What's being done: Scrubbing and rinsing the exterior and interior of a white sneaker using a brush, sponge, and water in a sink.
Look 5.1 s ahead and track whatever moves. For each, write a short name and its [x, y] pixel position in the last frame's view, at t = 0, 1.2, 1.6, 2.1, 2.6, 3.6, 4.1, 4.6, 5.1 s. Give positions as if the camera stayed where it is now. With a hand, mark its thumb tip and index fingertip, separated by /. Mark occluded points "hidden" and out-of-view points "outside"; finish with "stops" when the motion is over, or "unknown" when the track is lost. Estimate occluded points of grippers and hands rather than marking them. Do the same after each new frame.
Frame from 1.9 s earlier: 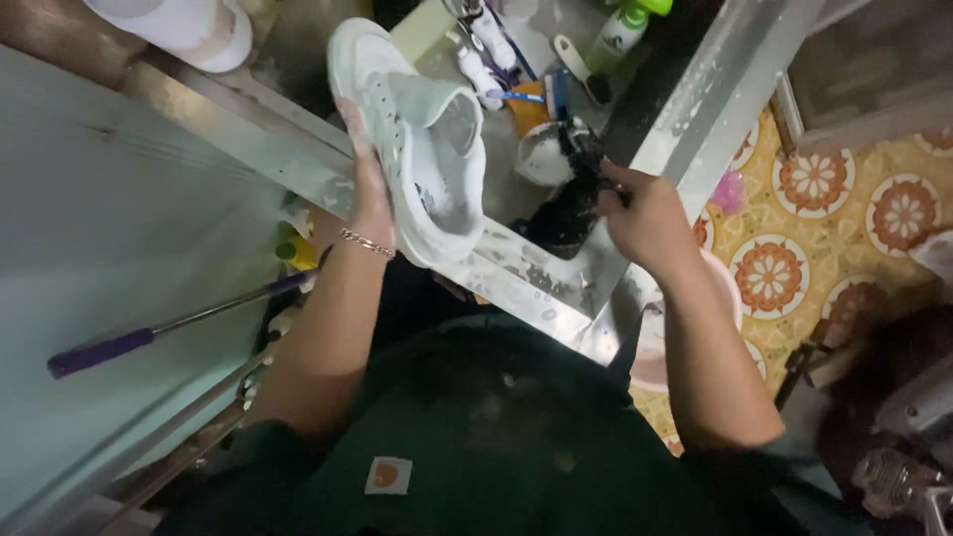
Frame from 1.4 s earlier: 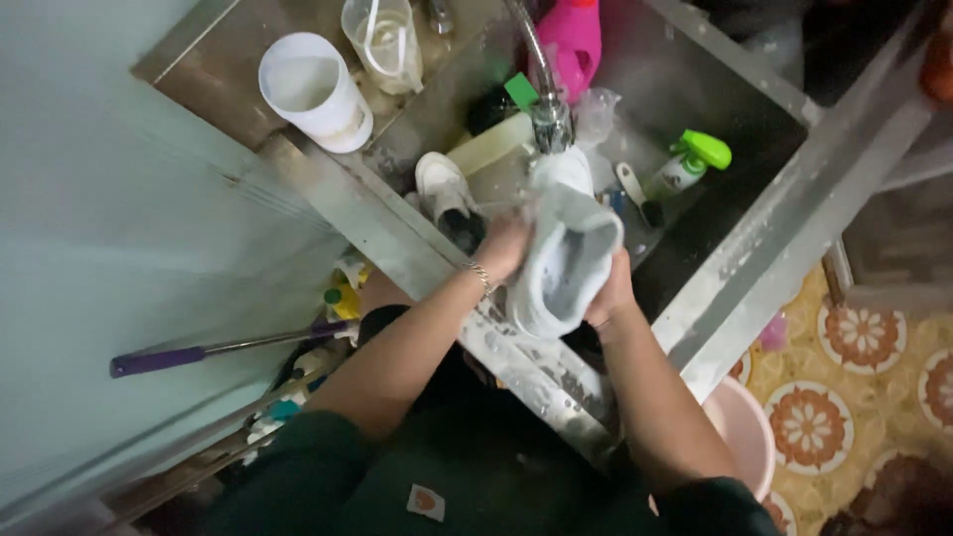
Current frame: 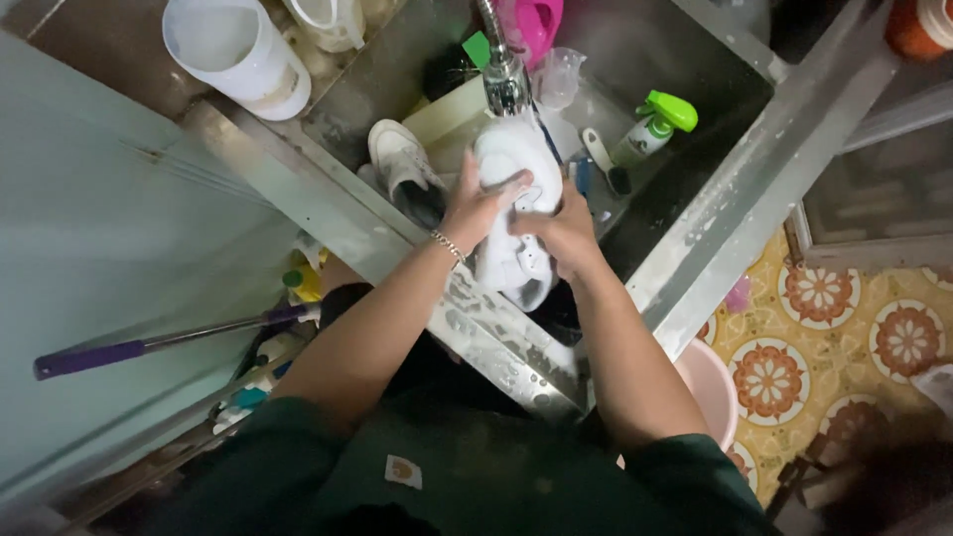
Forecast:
white sneaker: [517, 208] [533, 158] [550, 134] [573, 119] [557, 126] [567, 114] [563, 134] [562, 147] [549, 164]
left hand: [536, 174]/[481, 140] [518, 123]/[519, 108] [522, 135]/[515, 109] [500, 155]/[511, 119] [488, 143]/[502, 132] [519, 136]/[525, 147] [556, 119]/[543, 133] [559, 107]/[531, 138] [529, 129]/[563, 106]
right hand: [506, 223]/[534, 186] [537, 169]/[547, 135] [548, 146]/[570, 122] [569, 125]/[602, 105] [568, 111]/[571, 106] [568, 108]/[612, 74] [564, 118]/[566, 110] [565, 120]/[563, 116] [563, 123]/[535, 135]

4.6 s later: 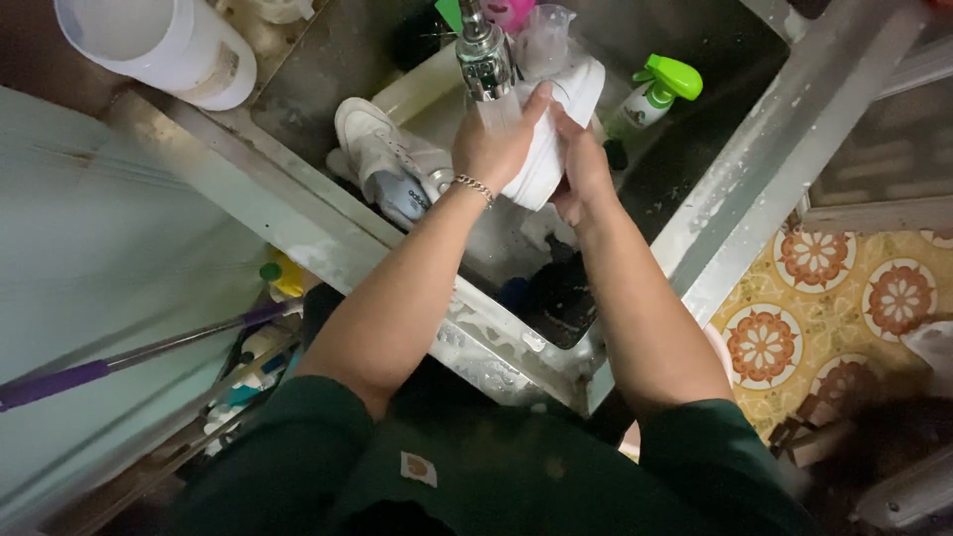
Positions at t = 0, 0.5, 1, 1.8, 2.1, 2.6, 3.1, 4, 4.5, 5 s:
white sneaker: [551, 131] [537, 149] [537, 149] [572, 86] [586, 73] [588, 72] [543, 121] [519, 126] [535, 123] [555, 101]
left hand: [546, 85]/[516, 121] [514, 108]/[551, 81] [559, 106]/[539, 108] [486, 107]/[498, 103] [507, 108]/[514, 107] [526, 108]/[539, 121] [491, 156]/[493, 149] [480, 194]/[480, 144] [484, 112]/[502, 124] [488, 113]/[509, 118]
right hand: [554, 101]/[551, 94] [551, 103]/[520, 116] [556, 107]/[528, 129] [556, 94]/[597, 51] [557, 98]/[668, 34] [557, 133]/[647, 76] [563, 131]/[574, 130] [513, 152]/[522, 120] [527, 123]/[543, 123] [554, 111]/[583, 77]

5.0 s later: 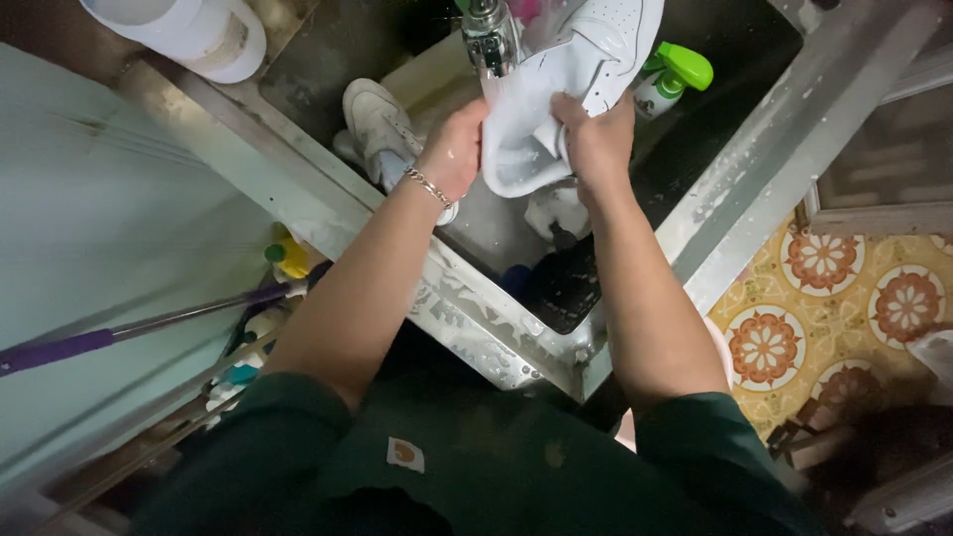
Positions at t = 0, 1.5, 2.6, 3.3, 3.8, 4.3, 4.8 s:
white sneaker: [563, 86] [576, 65] [791, 245] [707, 254] [692, 164] hidden hidden
left hand: [496, 97]/[516, 104] [515, 109]/[509, 135] [654, 150]/[647, 111] [735, 274]/[733, 162] [707, 282]/[717, 163] [755, 222]/[743, 122] [487, 213]/[491, 206]
right hand: [561, 96]/[592, 63] [550, 83]/[616, 53] [817, 381]/[792, 295] [710, 264]/[708, 260] [713, 172]/[706, 163] [706, 237]/[712, 232] [490, 202]/[481, 190]

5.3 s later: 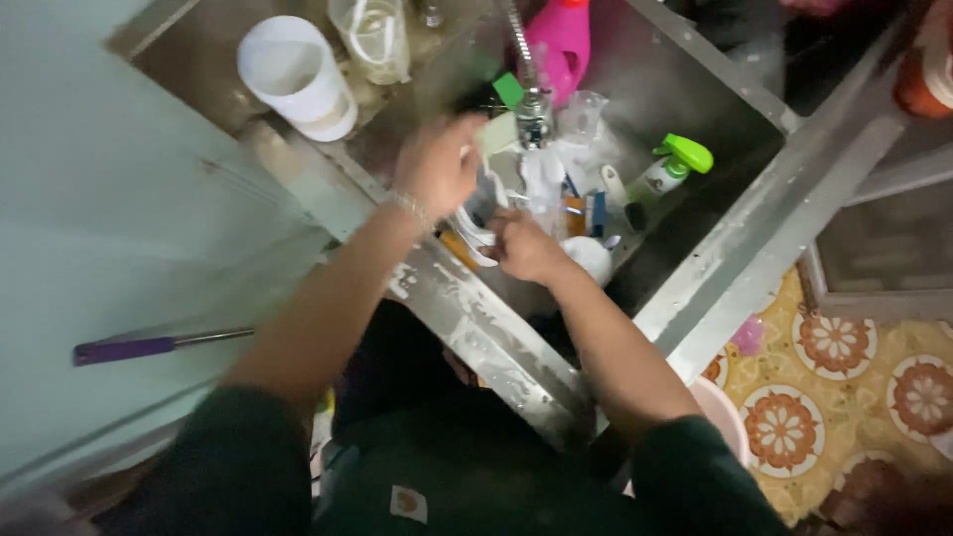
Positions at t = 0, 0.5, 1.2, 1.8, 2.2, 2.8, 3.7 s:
white sneaker with beige sole: [484, 205] [544, 191] [512, 197] [444, 179] [454, 181] [443, 169] [451, 179]
blue and white toothbrush: hidden hidden [582, 185] [641, 203] [682, 216] [575, 257] hidden
left hand: [477, 145]/[484, 125] [507, 79]/[503, 69] [533, 223]/[495, 214] [458, 240]/[405, 189] [463, 244]/[421, 193] [466, 246]/[426, 191] [462, 252]/[440, 198]
right hand: [488, 251]/[492, 242] [546, 226]/[549, 233] [529, 255]/[518, 249] [624, 225]/[621, 217] [759, 228]/[744, 205] [587, 221]/[563, 234] [390, 20]/[407, 19]

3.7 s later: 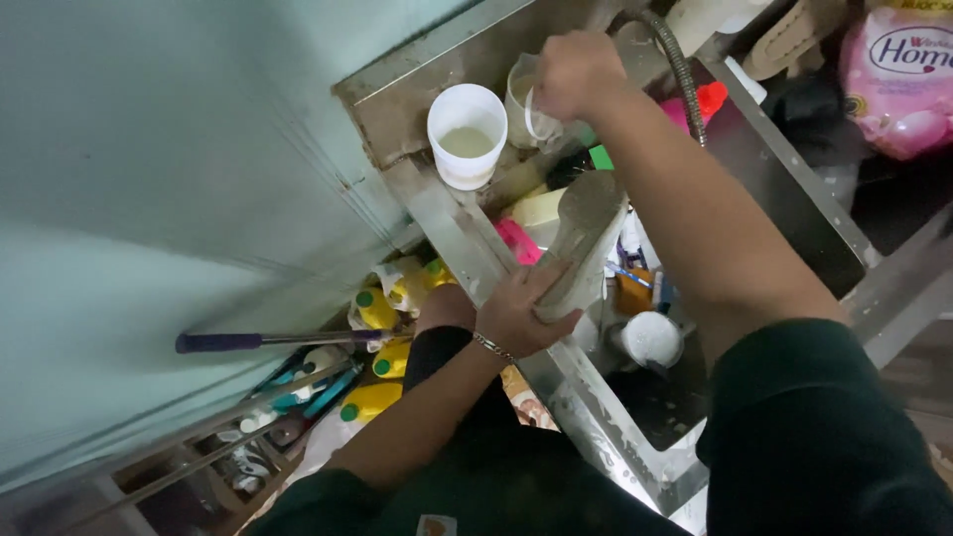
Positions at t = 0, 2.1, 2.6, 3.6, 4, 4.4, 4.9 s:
white sneaker with beige sole: [582, 246] [565, 246] [566, 248] [574, 250] [583, 258] [606, 299] [610, 314]
black scrub brush: hidden hidden hidden hidden [684, 348] [648, 345] [614, 370]
white shoelaces: [539, 112] [781, 218] [625, 286] [613, 293] stops
left hand: [577, 312]/[568, 260] [553, 290]/[531, 252] [552, 290]/[530, 252] [556, 302]/[541, 260] [563, 309]/[552, 267] [555, 363]/[580, 332] [583, 366]/[571, 328]
right hand: [550, 89]/[561, 89] [910, 252]/[917, 236] [636, 280]/[633, 282] [633, 367]/[642, 363] [700, 365]/[695, 353] [637, 377]/[632, 368] [690, 285]/[693, 291]

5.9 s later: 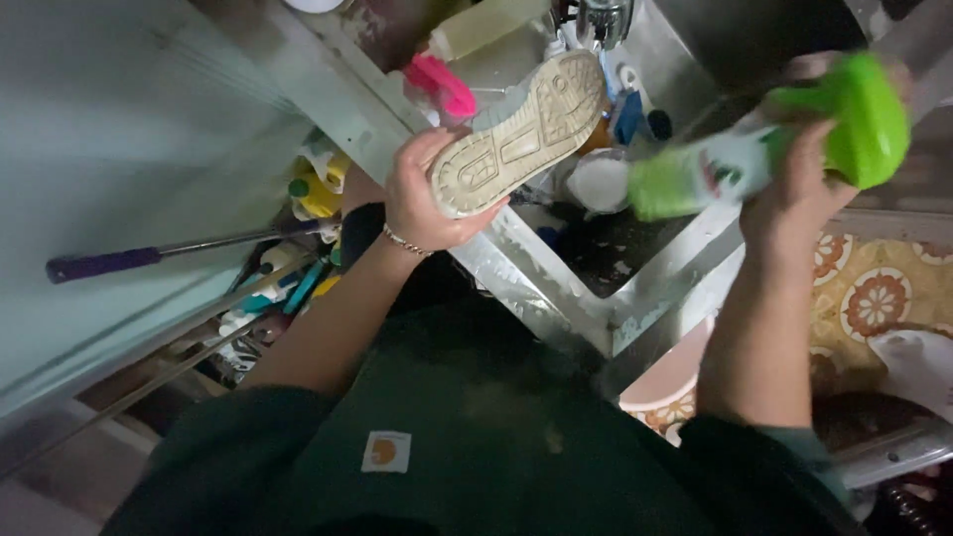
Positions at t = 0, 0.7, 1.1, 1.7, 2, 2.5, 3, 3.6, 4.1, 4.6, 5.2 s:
white sneaker with beige sole: [518, 134] [517, 131] [503, 111] [487, 93] [482, 98] [583, 215] [627, 267] [617, 269] [626, 263] stops
green and white spray bottle: [767, 149] [643, 189] [720, 102] [685, 53] [685, 53] [685, 53] hidden hidden hidden hidden hidden
orange scrub brush: hidden hidden hidden hidden hidden [762, 208] [700, 270] [741, 249] [706, 286] [700, 272] [674, 289]
left hand: [502, 201]/[451, 132] [500, 196]/[431, 123] [492, 185]/[407, 137] [483, 170]/[427, 124] [472, 184]/[391, 136] [553, 276]/[514, 207] [585, 316]/[573, 253] [574, 322]/[562, 255] [578, 324]/[563, 258] [585, 316]/[568, 259] [582, 316]/[575, 259]
right hand: [816, 115]/[833, 89] [593, 169]/[621, 150] [688, 56]/[707, 57] [510, 133]/[505, 128] [480, 132]/[489, 119] [736, 216]/[752, 186] [656, 263]/[667, 242] [677, 246]/[682, 224] [674, 265]/[655, 257] [654, 277]/[673, 265] [632, 288]/[656, 278]

